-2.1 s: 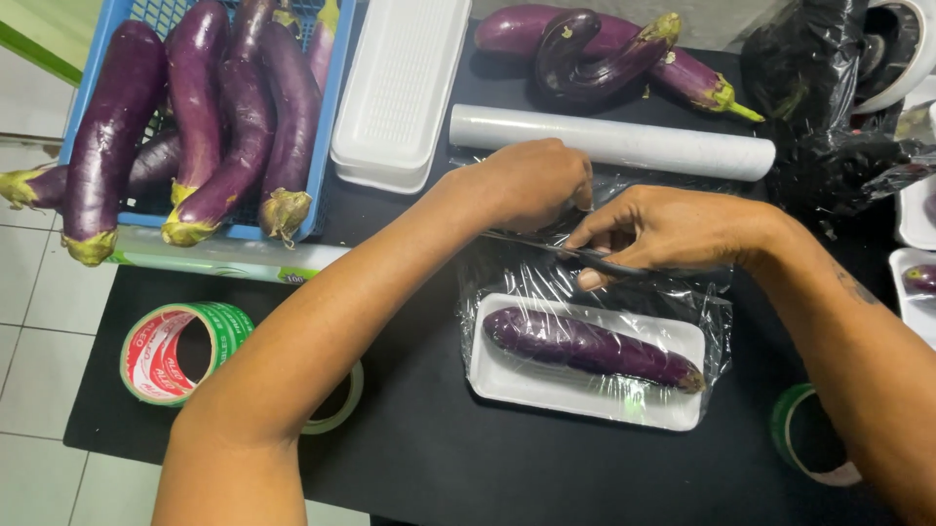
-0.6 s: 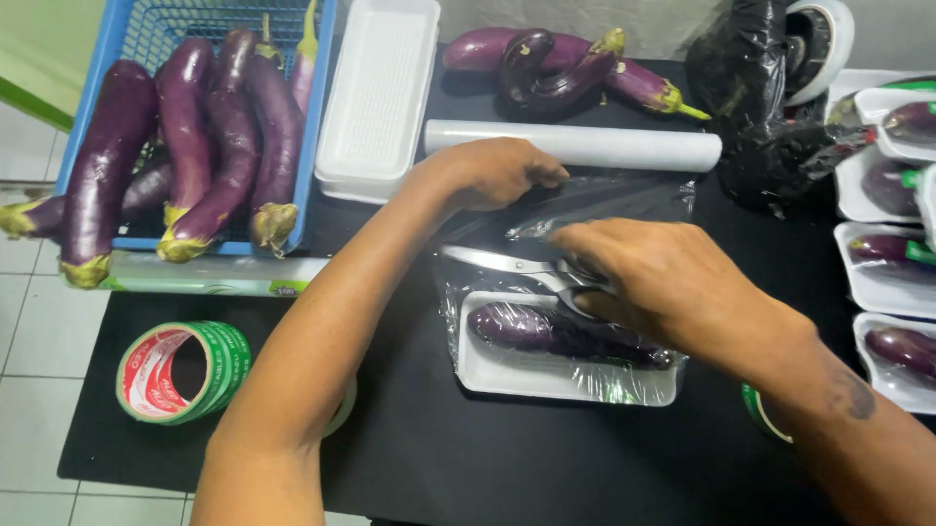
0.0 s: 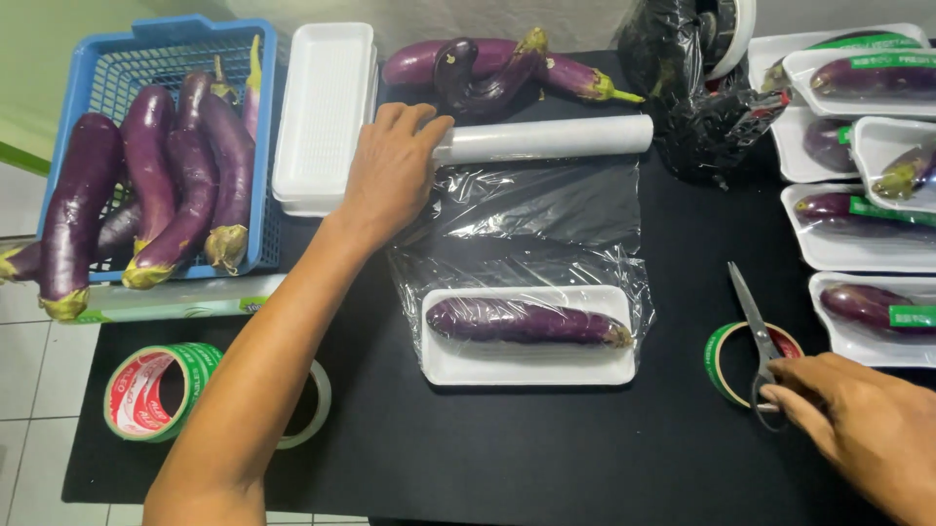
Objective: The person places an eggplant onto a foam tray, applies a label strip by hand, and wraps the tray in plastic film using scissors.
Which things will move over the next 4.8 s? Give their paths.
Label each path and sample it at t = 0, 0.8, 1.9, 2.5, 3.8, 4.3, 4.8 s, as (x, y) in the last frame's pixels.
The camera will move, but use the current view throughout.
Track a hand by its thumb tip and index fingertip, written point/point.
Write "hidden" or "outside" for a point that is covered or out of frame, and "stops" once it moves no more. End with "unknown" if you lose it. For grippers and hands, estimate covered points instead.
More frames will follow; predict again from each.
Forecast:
white roll of plastic film: (519, 140) (512, 140) (514, 194) (517, 130) stops
clear plastic film sheet: (524, 300) (524, 300) (524, 300) (524, 300) (531, 296) (532, 305) (533, 390)
left hand: (418, 156)/(448, 123) (410, 222)/(416, 153) (432, 214)/(448, 184) (428, 128)/(450, 116) (497, 255)/(500, 255) (505, 271)/(494, 278) (504, 473)/(492, 474)
right hand: (771, 393)/(770, 374) (637, 245)/(668, 248) (590, 206)/(585, 174) (590, 146)/(585, 111) (629, 254)/(621, 249) (595, 283)/(588, 284) (646, 462)/(632, 447)

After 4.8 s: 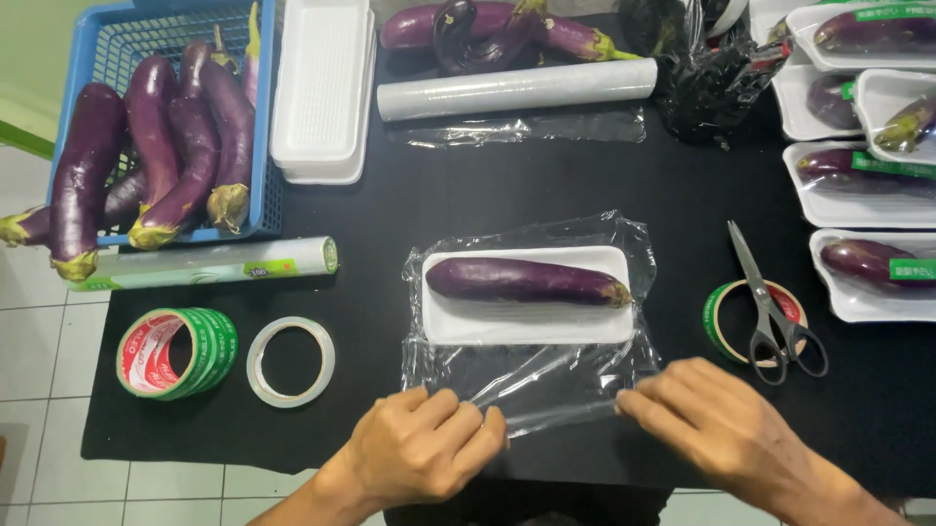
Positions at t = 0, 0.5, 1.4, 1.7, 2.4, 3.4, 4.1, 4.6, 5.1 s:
clear plastic film sheet: (529, 351) (525, 375) (526, 372) (518, 365) (505, 367) (522, 373) (538, 370) (529, 365) (526, 358)
left hand: (498, 420)/(487, 422) (456, 485)/(463, 486) (431, 440)/(433, 432) (432, 447)/(435, 427) (435, 438)/(449, 397) (641, 232)/(632, 242) (598, 168)/(593, 164) (409, 250)/(418, 230) (410, 233)/(413, 244)
right hand: (638, 411)/(624, 397) (628, 482)/(613, 473) (408, 260)/(420, 266) (404, 237)/(419, 247) (514, 166)/(503, 154) (664, 475)/(665, 506) (727, 474)/(713, 497) (544, 229)/(535, 219) (544, 226)/(552, 237)

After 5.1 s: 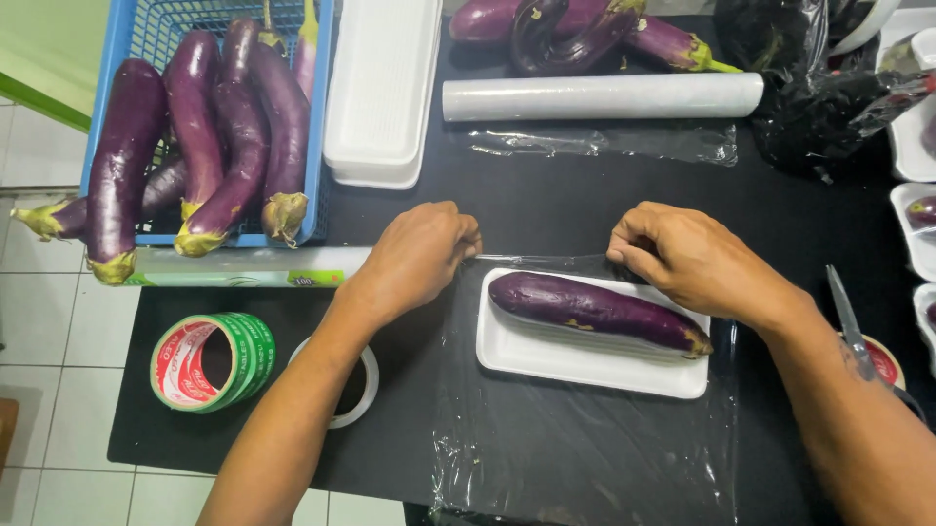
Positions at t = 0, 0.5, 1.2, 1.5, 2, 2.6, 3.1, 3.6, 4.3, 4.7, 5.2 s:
left hand: (464, 245)/(466, 256) (454, 259)/(477, 234) (454, 281)/(460, 214) (457, 277)/(466, 220) (456, 275)/(453, 223) (453, 284)/(446, 231) (442, 263)/(435, 217) (427, 258)/(431, 217) (463, 317)/(455, 316) (461, 255)/(458, 225) (452, 254)/(461, 248)
right hand: (617, 251)/(624, 263) (569, 250)/(574, 250) (479, 243)/(480, 255) (482, 238)/(480, 250) (477, 234)/(479, 249) (452, 234)/(452, 244) (464, 267)/(458, 268) (536, 210)/(521, 205) (770, 313)/(767, 291) (740, 275)/(733, 282) (727, 287)/(730, 289)

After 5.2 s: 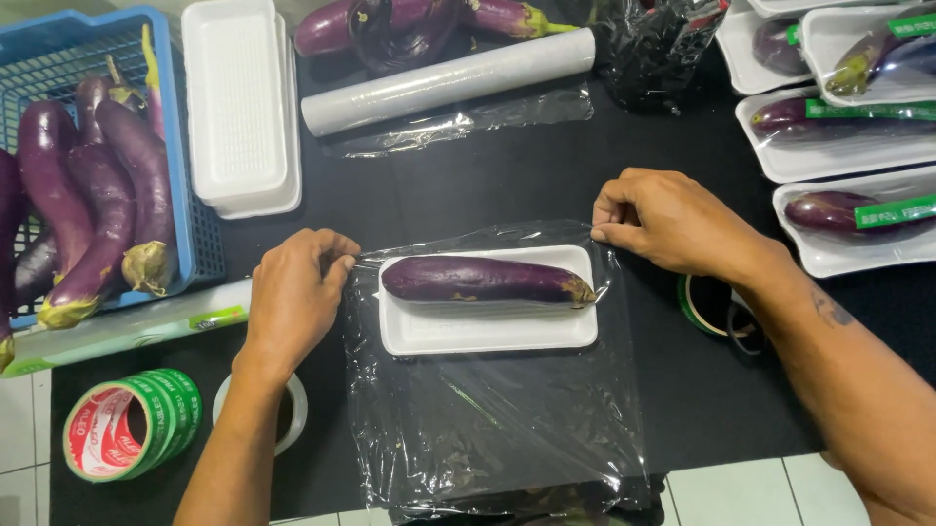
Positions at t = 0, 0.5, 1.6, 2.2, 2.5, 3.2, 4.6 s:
clear plastic film sheet: (494, 368) (495, 369) (509, 364) (512, 336) (513, 337) (510, 337) (504, 340)
left hand: (343, 259)/(352, 251) (342, 261)/(349, 257) (348, 262)/(353, 265) (342, 228)/(352, 209) (541, 189)/(549, 156) (596, 168)/(594, 171) (607, 177)/(616, 169)
right hand: (603, 229)/(607, 231) (605, 230)/(595, 217) (601, 218)/(593, 213) (607, 175)/(605, 189) (623, 168)/(604, 164) (627, 201)/(612, 155) (669, 444)/(679, 458)

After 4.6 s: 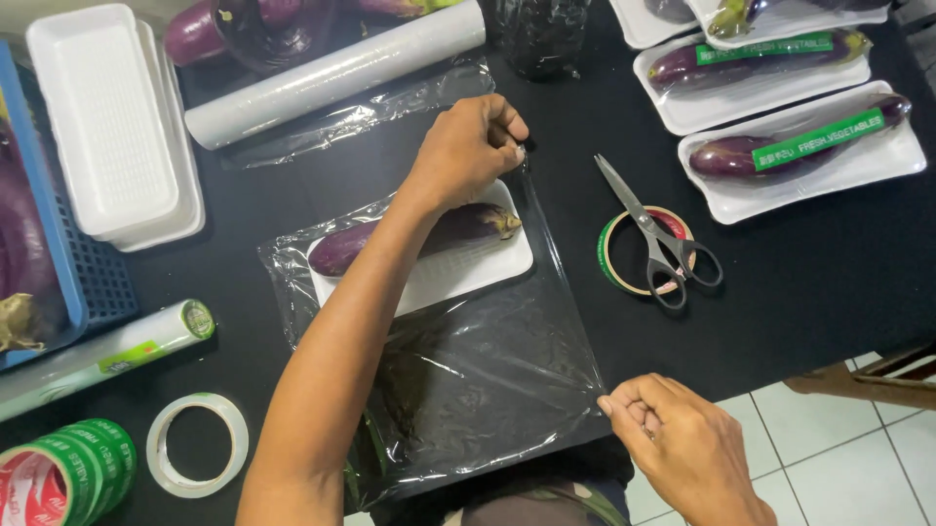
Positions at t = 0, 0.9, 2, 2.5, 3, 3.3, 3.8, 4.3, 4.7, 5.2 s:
left hand: (511, 153)/(519, 144) (484, 133)/(503, 133) (480, 168)/(484, 143) (469, 148)/(479, 135) (486, 156)/(483, 174) (478, 153)/(477, 172) (505, 145)/(501, 142) (513, 171)/(532, 151) (516, 171)/(535, 157) (526, 139)/(520, 151)

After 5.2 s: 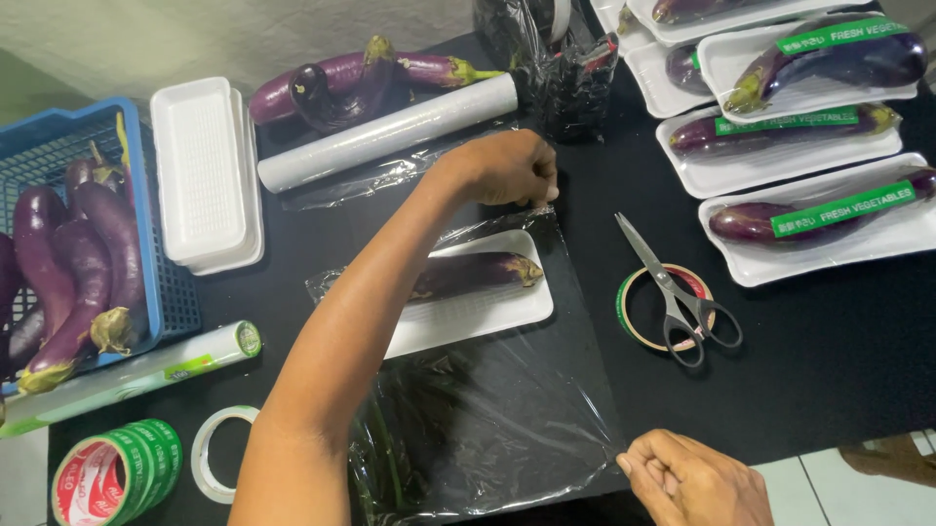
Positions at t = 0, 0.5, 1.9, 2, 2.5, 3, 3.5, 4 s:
left hand: (548, 193)/(542, 204) (453, 233)/(452, 230) (471, 235)/(482, 199) (472, 235)/(483, 197) (481, 230)/(484, 189) (480, 230)/(485, 193) (479, 229)/(482, 190) (483, 231)/(493, 220)
right hand: (627, 458)/(638, 484) (629, 455)/(640, 480) (479, 208)/(489, 231) (481, 214)/(488, 234) (478, 215)/(484, 228) (474, 209)/(487, 222) (495, 229)/(505, 233) (489, 213)/(506, 226)

